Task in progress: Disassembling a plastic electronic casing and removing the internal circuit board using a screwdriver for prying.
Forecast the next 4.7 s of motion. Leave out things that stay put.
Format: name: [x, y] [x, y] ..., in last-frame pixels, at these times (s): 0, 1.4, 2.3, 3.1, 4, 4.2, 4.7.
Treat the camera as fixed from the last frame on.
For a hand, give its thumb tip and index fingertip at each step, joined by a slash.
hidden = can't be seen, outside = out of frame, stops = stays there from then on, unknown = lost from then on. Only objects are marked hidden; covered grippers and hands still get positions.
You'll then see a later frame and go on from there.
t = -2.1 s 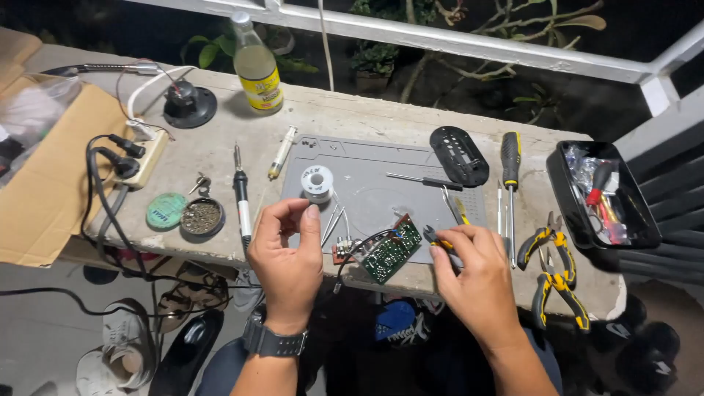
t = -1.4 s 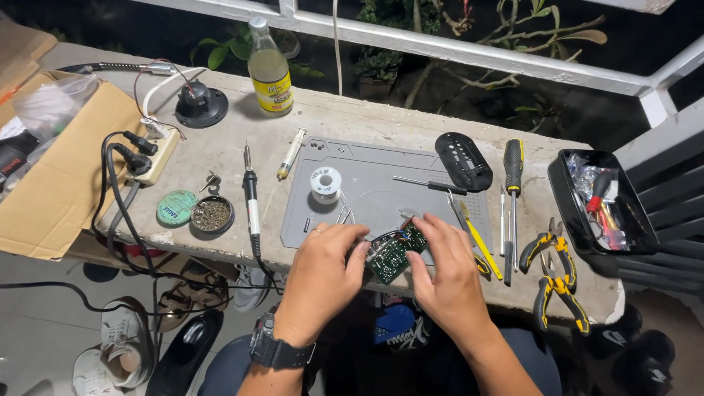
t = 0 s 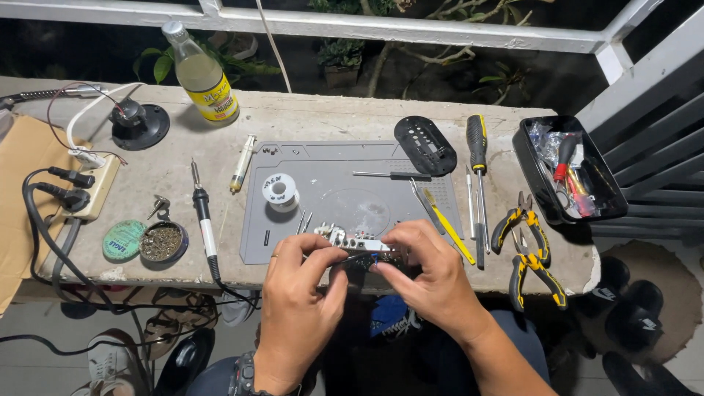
green and orange circuit board assembly: [361, 249] [355, 233] [372, 264] [370, 255] [354, 262] stops
left hand: [335, 265]/[341, 255] [369, 257]/[356, 225] [375, 310]/[365, 223] [367, 277]/[334, 203] [357, 276]/[345, 221] stops
right hand: [376, 265]/[382, 242] [390, 264]/[381, 252] [393, 232]/[372, 229] [394, 278]/[386, 258] [370, 296]/[366, 280] stops

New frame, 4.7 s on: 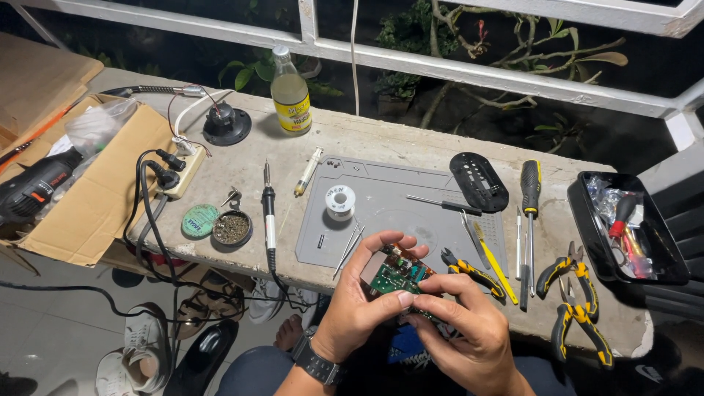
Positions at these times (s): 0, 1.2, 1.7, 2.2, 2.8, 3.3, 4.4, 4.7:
green and orange circuit board assembly: [400, 277] [365, 252] [366, 254] [369, 259] [369, 262] [376, 263] [383, 267] [381, 267]
left hand: [410, 292]/[403, 237] [363, 254]/[350, 215] [364, 257]/[353, 215] [388, 270]/[385, 223] [391, 280]/[387, 228] [400, 278]/[393, 232] stops
right hand: [413, 313]/[414, 299] [368, 170]/[364, 168] [360, 165]/[362, 167] [383, 256]/[382, 255] [378, 264]/[378, 263] [389, 266]/[389, 265] [393, 277]/[395, 272] [397, 275]/[391, 271]

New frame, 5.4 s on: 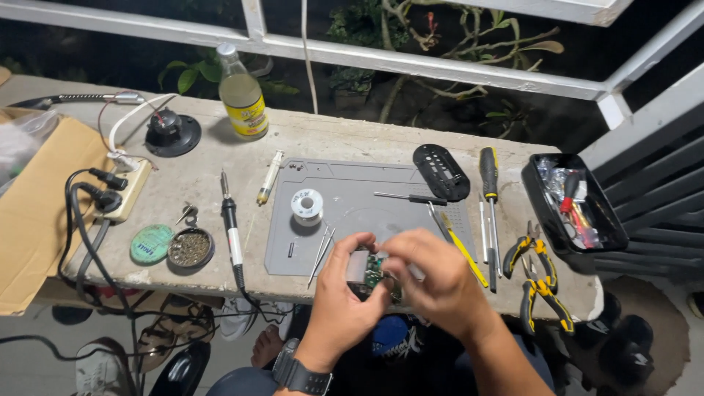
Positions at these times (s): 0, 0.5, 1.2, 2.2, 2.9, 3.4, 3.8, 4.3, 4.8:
green and orange circuit board assembly: [372, 272] [367, 265] [376, 274] [383, 281] [381, 280] [380, 281] [382, 282] [382, 286] [349, 266]
small black precision screwdriver: [411, 198] [403, 197] [439, 210] [402, 239] [391, 245] [390, 248] [392, 249] [464, 230] [402, 318]
left hand: [384, 280]/[371, 238] [367, 263]/[350, 227] [377, 269]/[367, 237] [386, 277]/[384, 244] [385, 275]/[383, 249] [381, 277]/[378, 251] [386, 277]/[382, 249] [380, 291]/[379, 256] [340, 276]/[328, 251]
right hand: [389, 266]/[383, 252] [408, 192]/[415, 190] [430, 214]/[430, 206] [395, 251]/[418, 214] [394, 255]/[394, 227] [383, 259]/[391, 233] [394, 257]/[390, 226] [469, 233]/[472, 190] [366, 311]/[387, 276]

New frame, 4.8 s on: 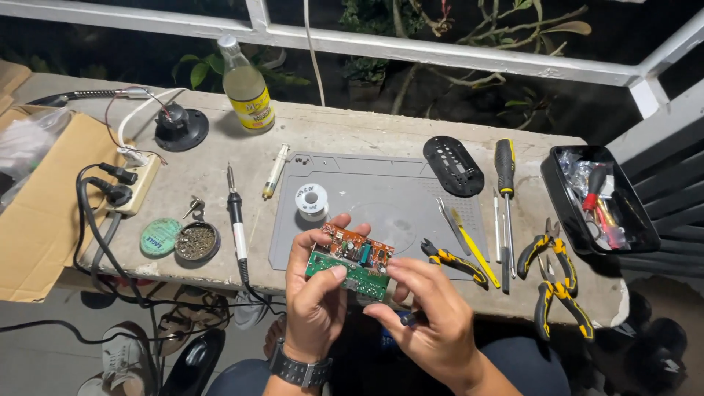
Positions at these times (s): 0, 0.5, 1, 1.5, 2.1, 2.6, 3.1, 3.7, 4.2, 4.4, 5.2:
green and orange circuit board assembly: [351, 262] [350, 264] [350, 262] [362, 252] [365, 245] [338, 231] [282, 224] [309, 226] [380, 249] [387, 249] [401, 251]
small black precision screwdriver: [405, 317] [412, 319] [407, 321] [427, 308] [430, 313] [443, 287] hidden hidden [485, 287] [471, 298] [471, 324]
left hand: [341, 272]/[329, 246] [346, 273]/[332, 246] [346, 272]/[330, 246] [341, 258]/[333, 215] [389, 274]/[391, 249] [366, 259]/[376, 248] [312, 236]/[310, 215] [339, 244]/[327, 216] [406, 275]/[398, 255] [413, 277]/[400, 257] [418, 275]/[401, 246]
right hand: [368, 308]/[390, 272] [376, 303]/[390, 281] [382, 297]/[389, 278] [394, 287]/[400, 263] [395, 286]/[404, 271] [403, 270]/[412, 249] [355, 175]/[351, 171] [354, 162]/[350, 158] [453, 268]/[452, 264] [452, 281]/[451, 277] [451, 293]/[447, 284]

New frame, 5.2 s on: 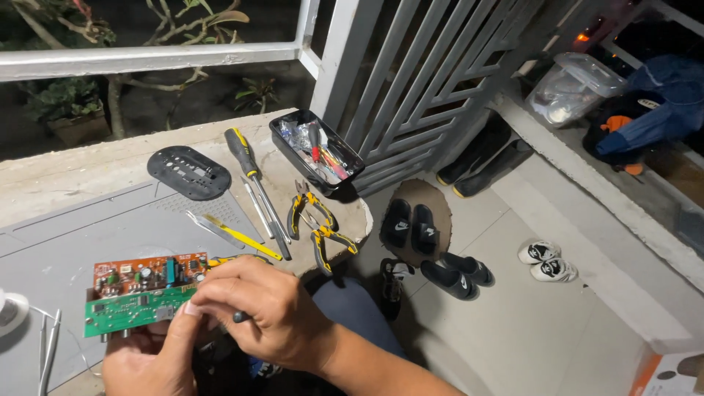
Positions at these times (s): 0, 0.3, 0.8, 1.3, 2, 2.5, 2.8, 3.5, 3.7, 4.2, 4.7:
green and orange circuit board assembly: [145, 294] [127, 305] [136, 295] [140, 293] [127, 297] [123, 301] [119, 303] [102, 310] [102, 310] [103, 309] [110, 307]
small black precision screwdriver: [239, 317] [231, 324] [245, 302] [237, 318] [214, 313] [208, 322] [203, 314] [180, 269] [178, 271] [177, 271] [169, 275]
left hand: [194, 301]/[165, 285] [180, 309]/[170, 293] [172, 309]/[178, 285] [177, 308]/[182, 287] [166, 310]/[159, 292] [159, 313]/[157, 300] [154, 313]/[160, 291] [133, 315]/[159, 318] [134, 315]/[160, 315] [135, 316]/[159, 315] [138, 317]/[165, 310]
right hand: [205, 303]/[196, 297] [199, 310]/[183, 308] [205, 296]/[197, 296] [210, 302]/[196, 298] [209, 294]/[189, 305] [199, 299]/[187, 303] [174, 320]/[179, 306] [187, 275]/[196, 216] [186, 280]/[190, 228] [181, 280]/[185, 231] [187, 275]/[169, 233]

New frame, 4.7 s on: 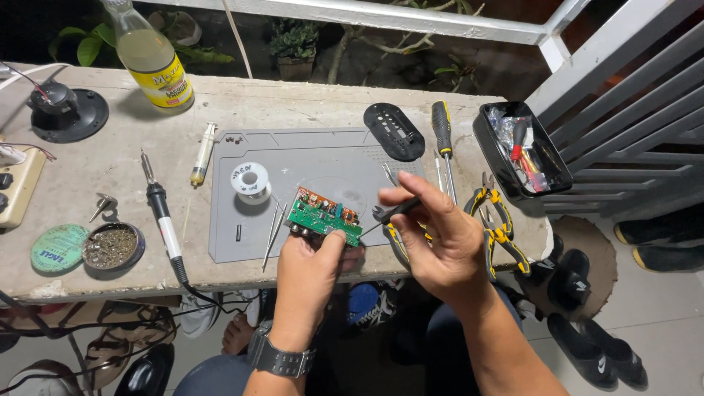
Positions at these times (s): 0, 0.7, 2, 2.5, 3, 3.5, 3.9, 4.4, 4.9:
green and orange circuit board assembly: [324, 218] [326, 216] [309, 211] [318, 219] [370, 245] [332, 251] [344, 274] [351, 282] [358, 291]
small black precision screwdriver: [393, 215] [392, 219] [434, 184] [379, 191] stops
large yellow and black screwdriver: [445, 152] [445, 152] [445, 152] [445, 152] [451, 130] [564, 184] [564, 198] [542, 211] [499, 224]
left hand: [340, 235]/[357, 239] [340, 234]/[350, 233] [332, 226]/[335, 214] [332, 235]/[330, 203] [373, 267]/[377, 214] [302, 217]/[338, 208] [325, 229]/[348, 235] [328, 232]/[348, 244] [329, 218]/[362, 241]
right hand: [397, 220]/[404, 179] [379, 220]/[396, 195] [433, 193]/[440, 197] [427, 158]/[419, 153] [437, 135]/[445, 132] [535, 175]/[638, 84] [563, 197]/[639, 148] [568, 215]/outside [540, 217]/outside

